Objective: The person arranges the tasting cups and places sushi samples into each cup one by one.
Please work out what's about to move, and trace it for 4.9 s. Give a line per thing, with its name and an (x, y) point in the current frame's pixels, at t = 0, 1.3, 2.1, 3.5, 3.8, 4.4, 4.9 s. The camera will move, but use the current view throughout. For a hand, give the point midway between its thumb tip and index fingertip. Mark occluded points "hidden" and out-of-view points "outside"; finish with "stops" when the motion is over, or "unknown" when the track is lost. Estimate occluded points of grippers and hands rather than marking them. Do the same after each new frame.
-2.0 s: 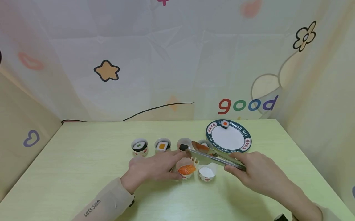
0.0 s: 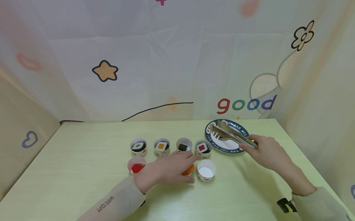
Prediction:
metal serving tongs: (234, 134) (244, 127) (246, 126) (236, 127) stops
left hand: (199, 164) (210, 167) (210, 167) (207, 164) stops
right hand: (238, 142) (247, 135) (249, 133) (240, 135) stops

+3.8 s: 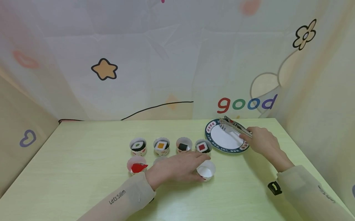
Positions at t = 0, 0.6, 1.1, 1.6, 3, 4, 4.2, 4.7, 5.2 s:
metal serving tongs: (236, 127) (237, 127) (236, 128) (232, 131) (225, 143) (225, 147) (226, 148) (228, 151) (232, 155)
sushi roll with orange-red center: (224, 122) (225, 121) (224, 121) (219, 124) (210, 134) (207, 137) (207, 138) (207, 140) (210, 142)
right hand: (240, 135) (241, 136) (240, 137) (236, 139) (232, 147) (231, 153) (232, 154) (234, 156) (237, 159)

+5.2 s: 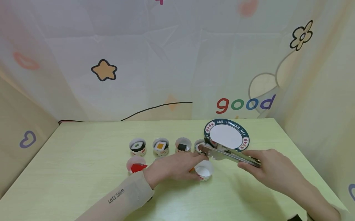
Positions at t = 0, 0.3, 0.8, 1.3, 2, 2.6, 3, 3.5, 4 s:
metal serving tongs: (231, 154) (236, 156) (240, 162) (237, 168) (237, 168) (241, 162) (245, 154) (253, 148) (264, 147)
sushi roll with orange-red center: (209, 142) (211, 143) (213, 149) (211, 156) (204, 171) stops
left hand: (204, 166) (204, 166) (204, 165) (204, 164) (204, 164) (205, 164) (203, 163) (199, 163) (195, 163)
right hand: (235, 158) (240, 161) (244, 167) (242, 173) (241, 172) (245, 168) (249, 161) (258, 157) (268, 156)

